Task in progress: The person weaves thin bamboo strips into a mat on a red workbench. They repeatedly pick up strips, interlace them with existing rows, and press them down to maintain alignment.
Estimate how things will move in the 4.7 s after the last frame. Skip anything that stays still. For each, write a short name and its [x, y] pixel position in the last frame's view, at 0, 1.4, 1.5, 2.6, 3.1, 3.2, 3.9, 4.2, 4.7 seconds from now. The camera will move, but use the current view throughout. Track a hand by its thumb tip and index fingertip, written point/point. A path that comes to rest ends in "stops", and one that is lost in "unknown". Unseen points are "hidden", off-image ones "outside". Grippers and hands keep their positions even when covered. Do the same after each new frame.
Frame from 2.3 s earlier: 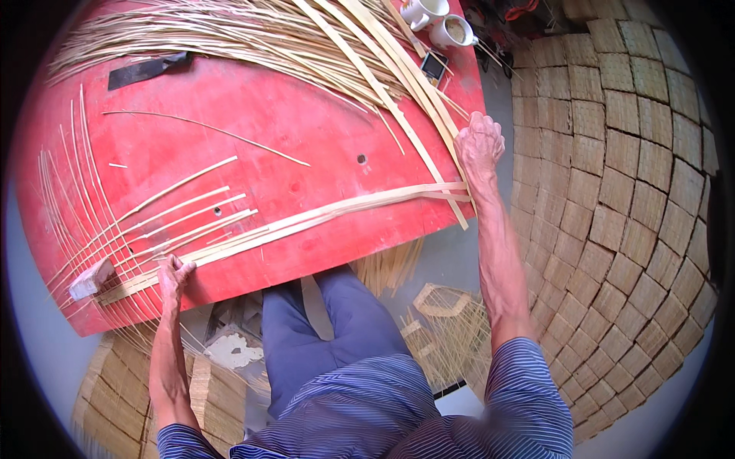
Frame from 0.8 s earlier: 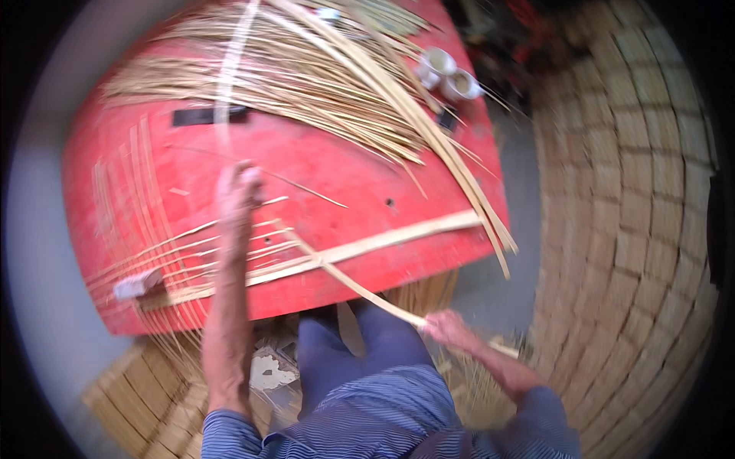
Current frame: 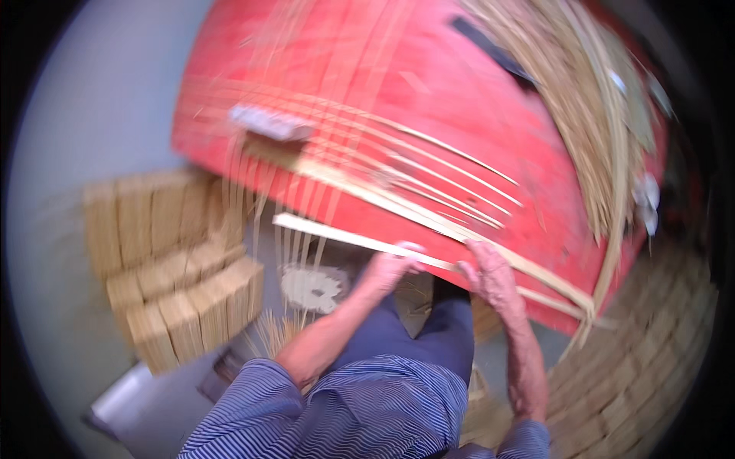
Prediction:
wide flat bamboo strip: [436, 263] [399, 255] [396, 255] [350, 238] [354, 238] [353, 236] [344, 222] [338, 211] [329, 198]
left hand: [413, 258]/[419, 248] [317, 229]/[313, 225] [314, 228]/[311, 225] [264, 209]/[264, 210] [270, 206]/[266, 207] [268, 205]/[264, 208] [254, 194]/[255, 193] [254, 182]/[255, 183] [256, 179]/[256, 179]
right hand: [465, 266]/[471, 244] [378, 249]/[386, 254] [376, 248]/[383, 253] [364, 245]/[370, 247] [375, 246]/[380, 251] [373, 246]/[378, 251] [370, 231]/[378, 234] [359, 224]/[365, 220] [329, 199]/[329, 188]

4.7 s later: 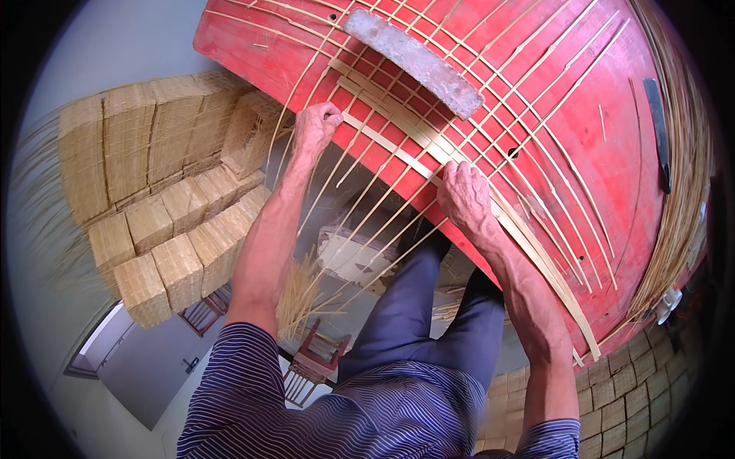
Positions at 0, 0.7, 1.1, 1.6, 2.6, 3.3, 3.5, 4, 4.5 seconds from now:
wide flat bamboo strip: [448, 187] [449, 186] [449, 184] [445, 178] [483, 212] [471, 200] [473, 202] stops
left hand: [339, 116]/[336, 114] [344, 119]/[346, 114] [348, 111]/[358, 97] [392, 142]/[406, 123] [464, 190]/[461, 179] [466, 184]/[463, 175] [465, 185]/[462, 175] [466, 187]/[462, 175] [459, 188]/[458, 176]
right hand: [445, 186]/[453, 175] [446, 178]/[454, 173] [441, 183]/[451, 169] [444, 184]/[454, 171] [517, 274]/[530, 260] [494, 227]/[496, 235] [490, 219]/[492, 230] stops

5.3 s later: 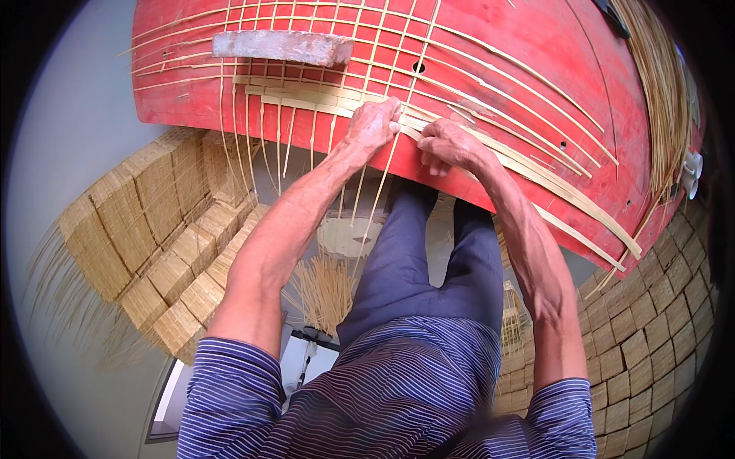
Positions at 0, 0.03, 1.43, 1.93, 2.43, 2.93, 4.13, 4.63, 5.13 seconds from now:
wide flat bamboo strip: [416, 135] [415, 134] [463, 155] [461, 154] [485, 169] [520, 183] [527, 186] [538, 194] [549, 203]
left hand: [397, 124]/[392, 116] [398, 125]/[392, 116] [476, 156]/[468, 151] [472, 155]/[466, 150] [467, 156]/[461, 148] [467, 157]/[451, 148] [466, 156]/[453, 148] [457, 149]/[443, 146] [457, 149]/[439, 143]
right hand: [424, 144]/[425, 155] [422, 144]/[421, 154] [508, 177]/[515, 183] [494, 173]/[495, 186] [519, 194]/[517, 198] [588, 232]/[591, 238] [588, 227]/[587, 228] [598, 241]/[597, 243] [608, 248]/[609, 254]

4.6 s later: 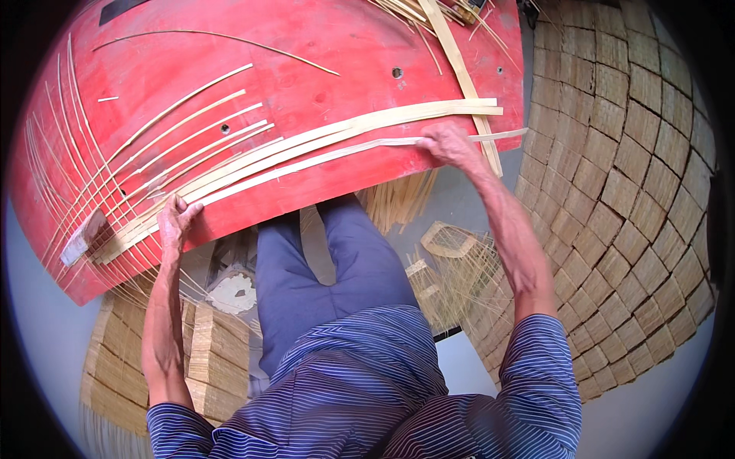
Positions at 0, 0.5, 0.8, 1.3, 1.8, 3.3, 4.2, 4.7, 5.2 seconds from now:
wide flat bamboo strip: [276, 173] [293, 170] [295, 170] [304, 167] [309, 163] [299, 168] [273, 173] [211, 181] [211, 181]
wide flat bamboo strip: hidden hidden hidden [446, 51] [446, 51] outside outside [542, 64] [251, 195]
left hand: [196, 203]/[182, 213] [196, 203]/[180, 213] [196, 202]/[180, 213] [194, 204]/[179, 213] [195, 206]/[181, 214] [199, 204]/[182, 213] [206, 203]/[189, 208] [226, 211]/[217, 208] [169, 238]/[177, 218]
right hand: [421, 141]/[428, 143] [456, 133]/[467, 137] [455, 132]/[465, 136] [452, 133]/[456, 136] [467, 93]/[475, 94] [484, 68]/[493, 68] [516, 31]/[516, 25] unknown

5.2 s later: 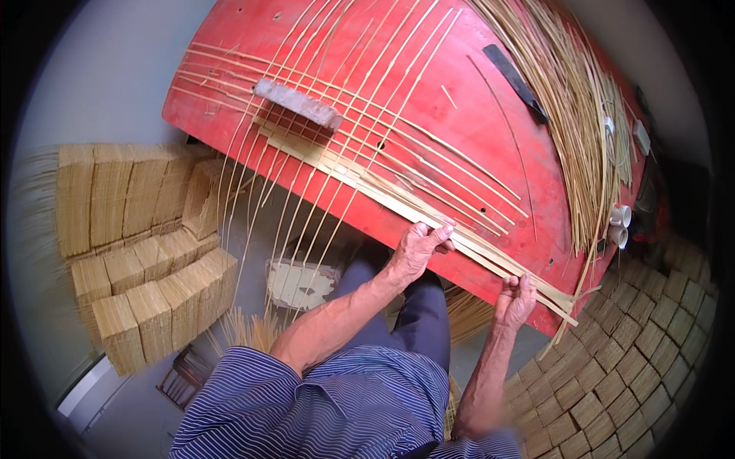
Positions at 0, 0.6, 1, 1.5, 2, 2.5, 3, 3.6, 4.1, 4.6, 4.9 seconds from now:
wide flat bamboo strip: [482, 259] [446, 242] [427, 251] [424, 261] [403, 249] [387, 245] [376, 244] [368, 239] [359, 231] [368, 216] [362, 213]
left hand: [448, 230]/[453, 226] [411, 229]/[413, 234] [354, 221]/[356, 223] [322, 246]/[316, 242] [297, 210]/[297, 207] [293, 215]/[297, 217] [273, 224]/[271, 226] [269, 218]/[276, 213] [258, 202]/[262, 207] [274, 170]/[272, 173] [271, 170]/[271, 174]
right hand: [530, 276]/[526, 277] [430, 235]/[434, 241] [396, 241]/[402, 252] [386, 247]/[392, 257] [363, 235]/[369, 245] [350, 234]/[357, 243] [370, 239]/[375, 245] [363, 234]/[370, 241] [357, 230]/[363, 236] [366, 217]/[376, 221] [353, 210]/[362, 206]

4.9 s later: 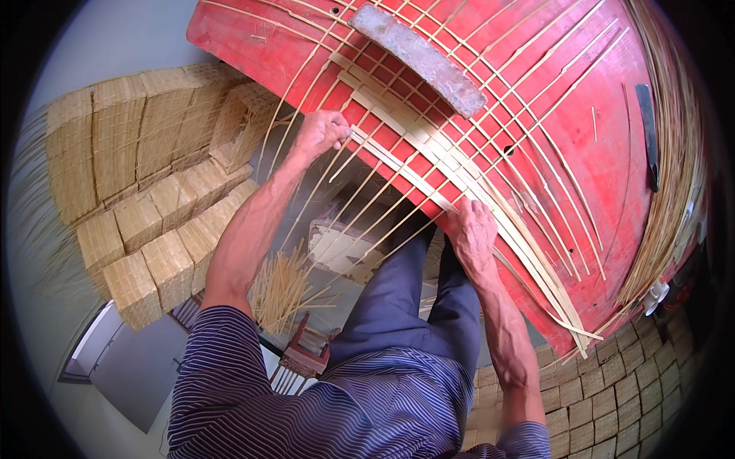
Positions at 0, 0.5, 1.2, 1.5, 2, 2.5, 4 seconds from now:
wide flat bamboo strip: [459, 216] [454, 204] [457, 199] [455, 198] [455, 195] [456, 198] [460, 187]
left hand: [352, 130]/[350, 133] [355, 124]/[356, 123] [362, 124]/[362, 121] [363, 123]/[359, 120] [408, 181]/[399, 170] [408, 168]/[408, 169] [404, 160]/[407, 157]
right hand: [452, 213]/[465, 212] [429, 180]/[438, 173] [436, 173]/[440, 170] [435, 173]/[440, 170] [435, 174]/[441, 169] [432, 172]/[443, 167] [433, 168]/[443, 165]

